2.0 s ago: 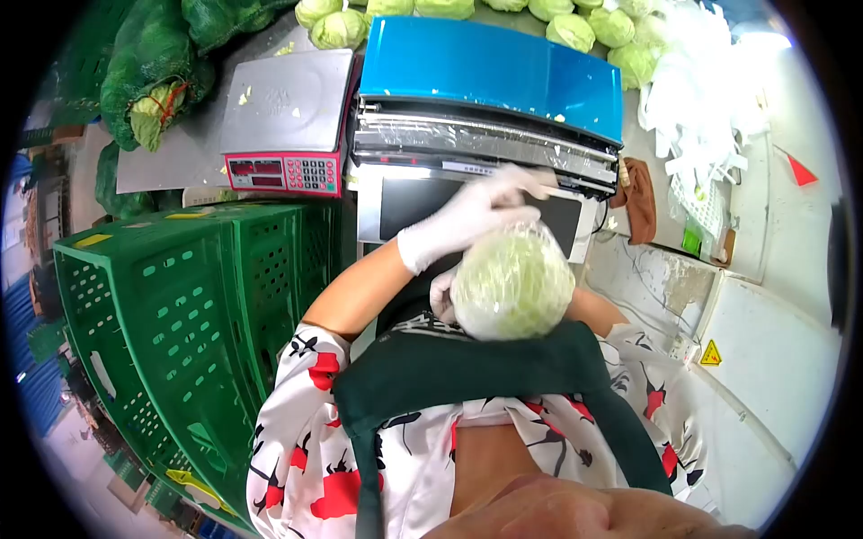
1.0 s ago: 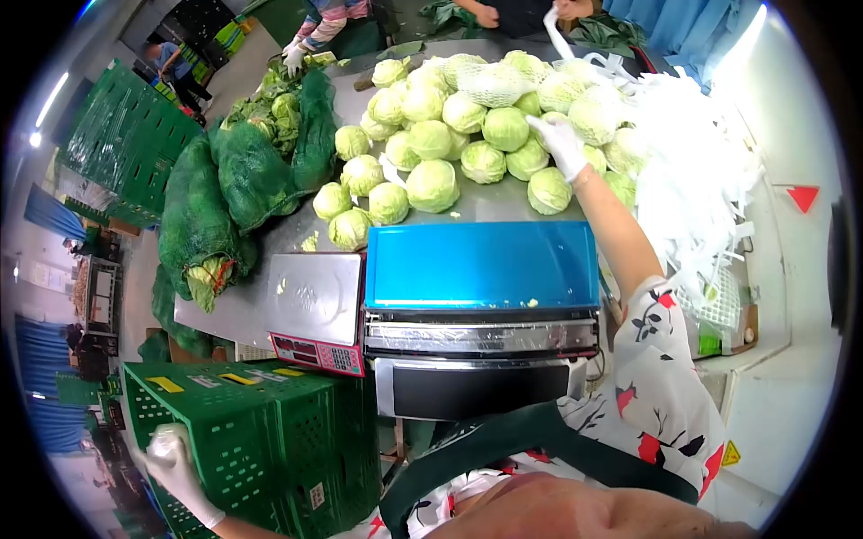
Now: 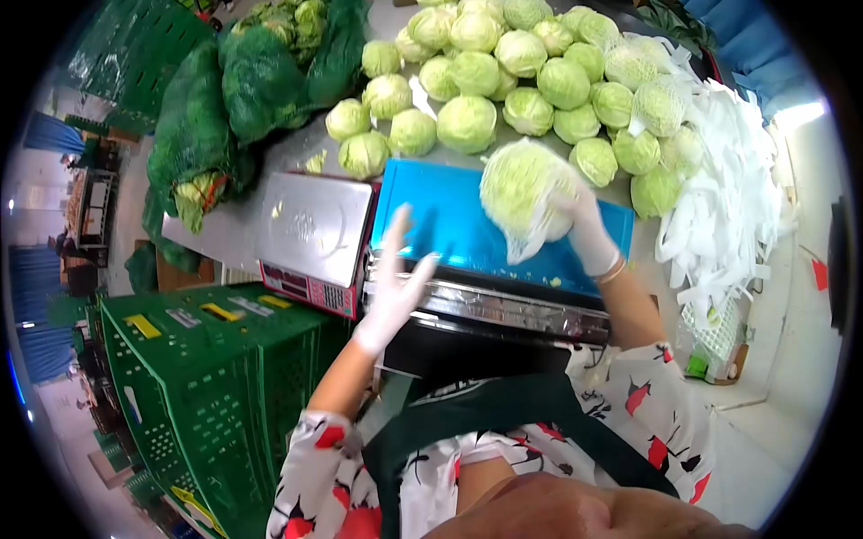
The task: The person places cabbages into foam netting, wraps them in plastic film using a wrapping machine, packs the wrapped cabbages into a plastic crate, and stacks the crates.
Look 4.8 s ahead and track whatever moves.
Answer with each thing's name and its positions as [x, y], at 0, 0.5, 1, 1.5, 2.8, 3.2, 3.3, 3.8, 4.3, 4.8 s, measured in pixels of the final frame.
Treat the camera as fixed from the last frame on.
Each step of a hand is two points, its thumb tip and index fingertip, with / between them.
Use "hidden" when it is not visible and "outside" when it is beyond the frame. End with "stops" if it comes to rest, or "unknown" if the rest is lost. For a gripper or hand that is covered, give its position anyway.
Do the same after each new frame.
cabbage in white foam net: [526, 190] [525, 248] [525, 248] [524, 234] [470, 389] [471, 402] [469, 430] [398, 439] [108, 426] hidden
clear plastic wrapping film: [499, 310] [490, 308] [490, 357] [511, 267] [471, 386] [489, 301] stops
left hand: [436, 261]/[403, 208] [398, 275]/[372, 241] [401, 359]/[415, 358] [505, 274]/[511, 188] [404, 370]/[412, 364] [444, 401]/[445, 393] [447, 383]/[456, 380] [389, 430]/[430, 398] [105, 426]/[77, 441] [129, 393]/[111, 391]
right hand: [552, 193]/[545, 160] [592, 305]/[629, 293] [573, 409]/[568, 401] [529, 279]/[556, 207] [537, 399]/[535, 408] [465, 390]/[452, 381] [467, 392]/[447, 389] [512, 367]/[513, 352] [664, 123]/[691, 132] [681, 102]/[673, 96]

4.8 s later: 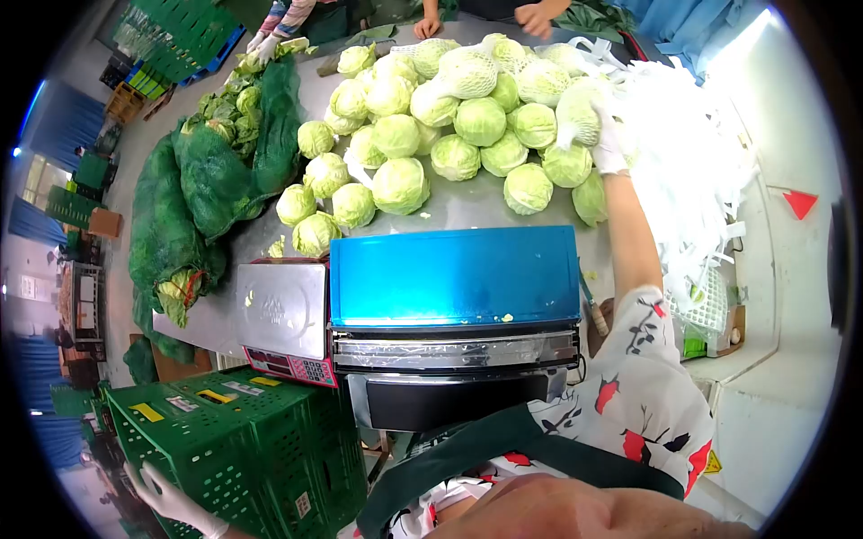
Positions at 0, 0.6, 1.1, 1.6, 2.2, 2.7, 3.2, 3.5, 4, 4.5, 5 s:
cabbage in white foam net: [581, 113] [456, 289] [461, 289] [461, 289] [454, 434] [448, 417] [459, 434] [451, 458] [394, 467] [159, 503] hidden
clear plastic wrapping film: [454, 352] [454, 352] [451, 349] [458, 330] [447, 396] [449, 399] [458, 434] [441, 353] stops
left hand: [141, 466]/[125, 464] [425, 313]/[416, 280] [378, 358]/[375, 336] [430, 336]/[416, 257] [433, 441]/[440, 431] [420, 446]/[417, 424] [425, 445]/[427, 446] [430, 447]/[432, 426] [356, 440]/[415, 436] [143, 529]/[140, 505] [148, 511]/[140, 498]
right hand: [593, 99]/[586, 96] [441, 310]/[483, 260] [521, 350]/[520, 339] [495, 318]/[494, 247] [466, 435]/[470, 441] [480, 442]/[477, 426] [492, 440]/[490, 441] [443, 446]/[425, 440] [503, 327]/[508, 308] [454, 88]/[490, 73] [465, 58]/[474, 60]

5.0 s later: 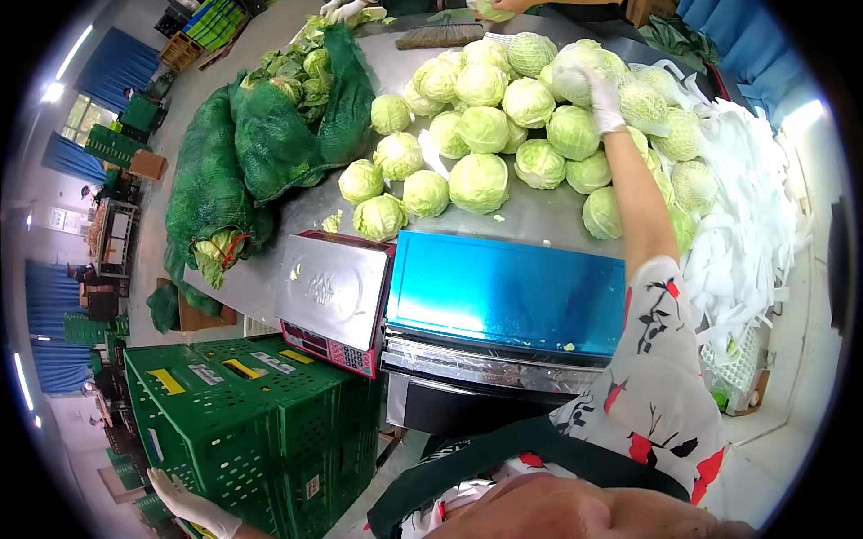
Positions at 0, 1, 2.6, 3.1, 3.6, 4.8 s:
cabbage in white foam net: [580, 73] [511, 322] [485, 432] [476, 439] [479, 455] [174, 447]
clear plastic wrapping film: [492, 368] [502, 371] [489, 414] [478, 440] [493, 370] [493, 370]
left hand: [156, 486]/[147, 470] [425, 365]/[403, 335] [467, 431]/[473, 430] [414, 442]/[420, 423] [451, 455]/[455, 448] [152, 454]/[124, 484]
right hand: [574, 63]/[579, 66] [574, 390]/[605, 378] [500, 434]/[488, 434] [552, 448]/[541, 459] [480, 445]/[464, 434] [526, 65]/[569, 42]

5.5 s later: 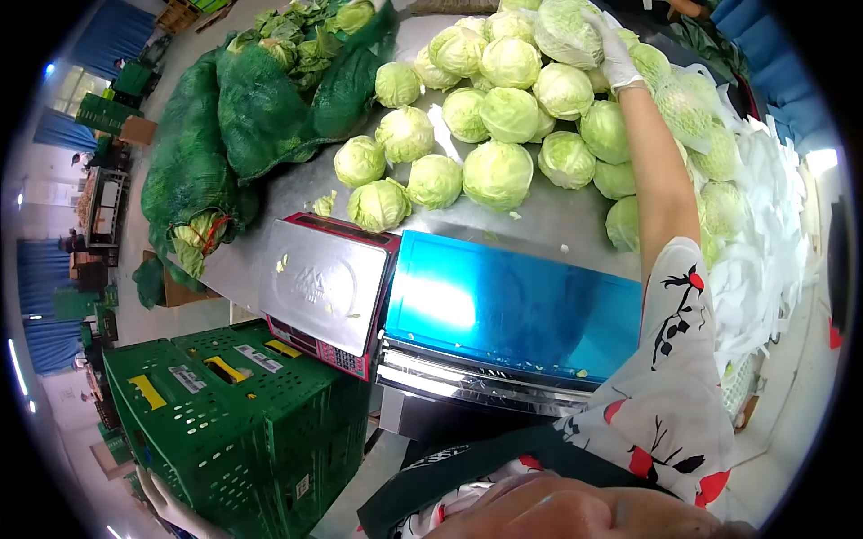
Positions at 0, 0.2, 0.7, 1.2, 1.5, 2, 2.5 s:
large cabbage in white foam net: [569, 31] [586, 44] [561, 351] [537, 323] [537, 323] [519, 315] [512, 465]
clear plastic wrapping film: [483, 385] [483, 385] [483, 385] [506, 392] [491, 449] [511, 353] [497, 432]
left hand: [148, 479]/[134, 469] [154, 485]/[133, 490] [553, 361]/[536, 295] [432, 386]/[401, 353] [395, 455]/[408, 448] [493, 367]/[486, 266] [472, 483]/[479, 446]
right hand: [586, 13]/[576, 6] [609, 62]/[610, 34] [547, 390]/[615, 339] [581, 410]/[619, 405] [574, 487]/[568, 478] [528, 377]/[560, 275] [542, 483]/[531, 462]

